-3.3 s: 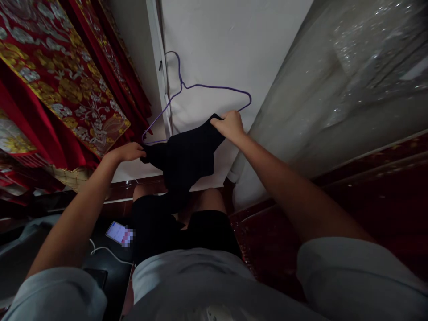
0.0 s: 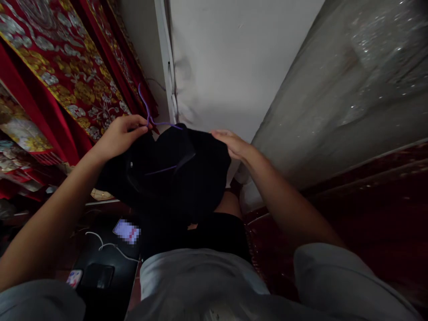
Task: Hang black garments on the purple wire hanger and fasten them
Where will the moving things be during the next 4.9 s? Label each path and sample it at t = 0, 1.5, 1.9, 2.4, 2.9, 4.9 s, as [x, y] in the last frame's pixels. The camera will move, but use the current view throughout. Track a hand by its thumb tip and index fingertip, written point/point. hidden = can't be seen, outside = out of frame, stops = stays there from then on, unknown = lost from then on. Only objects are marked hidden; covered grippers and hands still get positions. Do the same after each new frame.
black zip-up vest: [175, 177] [186, 145] [184, 134] [186, 137] [189, 137] [180, 170]
purple wire hanger: [158, 144] [177, 111] stops
left hand: [151, 127]/[151, 131] [186, 172]/[180, 165] [187, 177]/[182, 175] [191, 180]/[188, 182] [194, 179]/[187, 180] [160, 167]/[152, 170]

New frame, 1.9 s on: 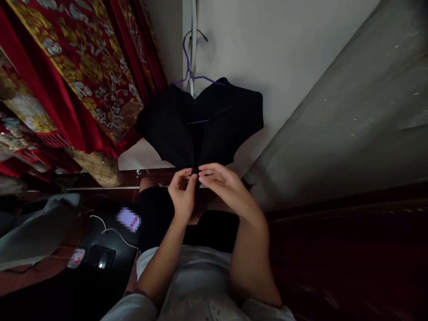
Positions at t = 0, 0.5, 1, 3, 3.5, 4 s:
black zip-up vest: [199, 125] [201, 129] [205, 128] [189, 165] [198, 161] [187, 154]
left hand: [197, 174]/[192, 171] [202, 178]/[198, 179] [206, 178]/[198, 178] [168, 160]/[159, 162] [194, 156]/[191, 149] [155, 149]/[143, 151]
right hand: [199, 177]/[200, 170] [200, 179]/[202, 174] [207, 172]/[204, 174] [197, 162]/[195, 160] [192, 118]/[185, 118] [209, 113]/[212, 121]

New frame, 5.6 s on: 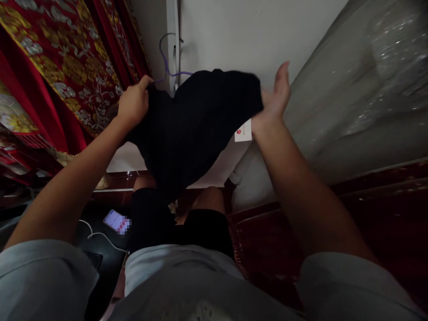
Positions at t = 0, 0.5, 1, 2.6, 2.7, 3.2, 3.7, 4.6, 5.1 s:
black zip-up vest: [189, 125] [154, 175] [175, 142] [167, 140] [173, 138] [190, 131] [182, 136] [180, 139] [182, 140]
purple wire hanger: [175, 82] [144, 130] [187, 94] [184, 102] stops
left hand: [134, 78]/[146, 94] [165, 121]/[157, 112] [119, 128]/[146, 135] [146, 170]/[121, 163] [170, 175]/[162, 163] [191, 176]/[194, 172] [185, 128]/[188, 133] [175, 99]/[176, 101] [172, 105]/[175, 103]

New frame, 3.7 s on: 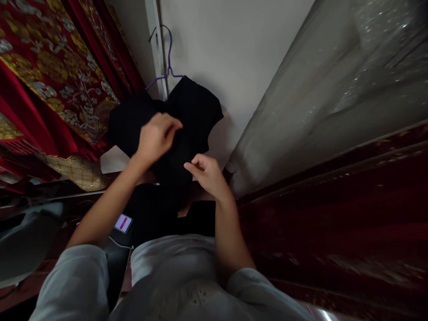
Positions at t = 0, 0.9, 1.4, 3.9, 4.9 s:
black zip-up vest: [173, 129] [171, 132] [173, 134] [173, 162] [163, 149]
left hand: [175, 121]/[178, 126] [161, 91]/[163, 94] [160, 98]/[163, 96] unknown
right hand: [181, 164]/[191, 171] [163, 97]/[168, 102] [159, 90]/[163, 100] [162, 123]/[174, 119] [175, 105]/[176, 102]

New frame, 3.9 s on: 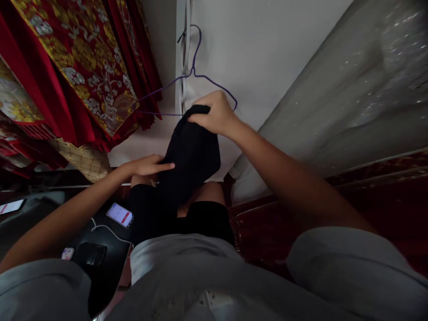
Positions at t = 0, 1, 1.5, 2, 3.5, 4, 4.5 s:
black zip-up vest: [189, 159] [175, 147] [183, 140] [169, 144] [208, 121] [204, 122] [213, 105]
purple wire hanger: [190, 91] [190, 91] [204, 92] [197, 93] [198, 77] [196, 72] [225, 21]
right hand: [183, 119]/[195, 116] [191, 103]/[193, 100] [217, 116]/[226, 122] [204, 122]/[203, 119] unknown

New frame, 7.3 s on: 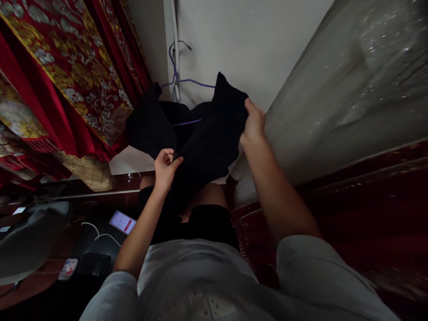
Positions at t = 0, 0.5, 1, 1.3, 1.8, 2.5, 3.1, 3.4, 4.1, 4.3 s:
black zip-up vest: [191, 138] [187, 131] [188, 132] [187, 133] [188, 135] [185, 133] [184, 133] [184, 134] [180, 132] [181, 131]
left hand: [181, 157]/[173, 153] [192, 174]/[186, 167] [195, 176]/[189, 169] [190, 175]/[185, 168] [196, 183]/[193, 178] [193, 180]/[189, 175] [195, 181]/[193, 178] [195, 182]/[192, 177] [197, 174]/[191, 170] [202, 176]/[199, 173]
right hand: [245, 100]/[240, 103] [184, 170]/[187, 170] [189, 168]/[189, 166] [186, 172]/[186, 166] [194, 168]/[194, 169] [188, 176]/[185, 169] [191, 172]/[192, 170] [191, 171]/[194, 172] [177, 108]/[180, 115] [177, 92]/[180, 94]

